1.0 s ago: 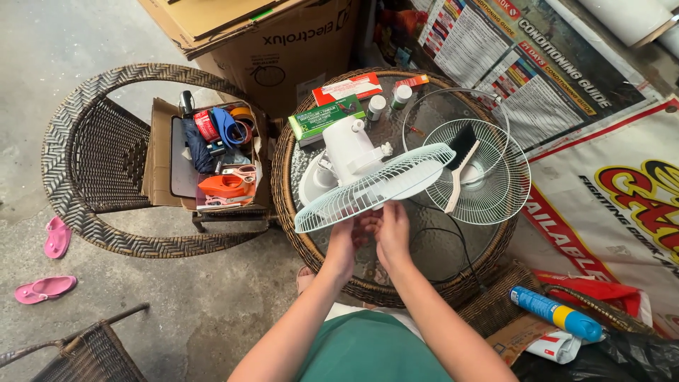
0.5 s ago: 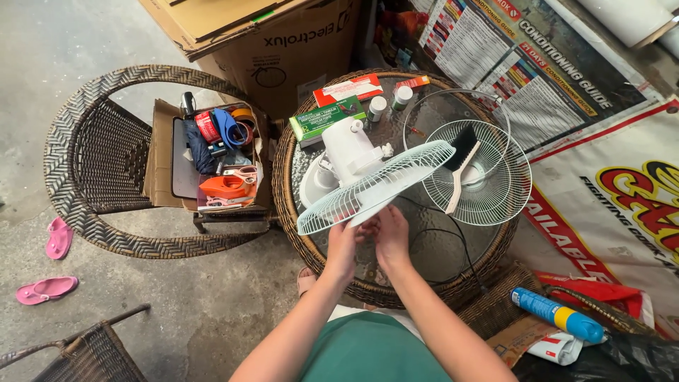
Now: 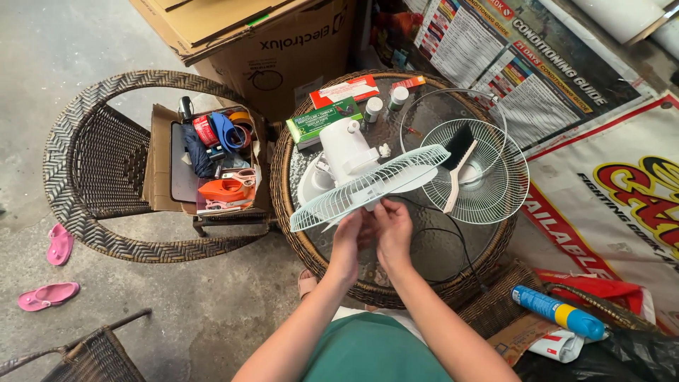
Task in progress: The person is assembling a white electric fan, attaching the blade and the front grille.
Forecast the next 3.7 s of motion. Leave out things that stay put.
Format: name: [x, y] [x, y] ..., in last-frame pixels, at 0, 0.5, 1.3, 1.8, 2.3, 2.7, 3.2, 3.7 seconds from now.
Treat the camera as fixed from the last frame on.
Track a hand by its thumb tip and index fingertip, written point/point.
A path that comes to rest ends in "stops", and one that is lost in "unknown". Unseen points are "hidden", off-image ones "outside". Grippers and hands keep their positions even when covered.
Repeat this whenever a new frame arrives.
left hand: [354, 213]/[364, 215] [363, 207]/[373, 200] [366, 202]/[370, 203] [361, 210]/[370, 189] [359, 214]/[370, 189] [363, 213]/[369, 191] stops
right hand: [380, 207]/[382, 203] [385, 212]/[386, 206] [374, 203]/[378, 201] [382, 200]/[380, 196] [394, 204]/[376, 204] [377, 205]/[371, 207] [378, 201]/[382, 198] [382, 195]/[367, 197]

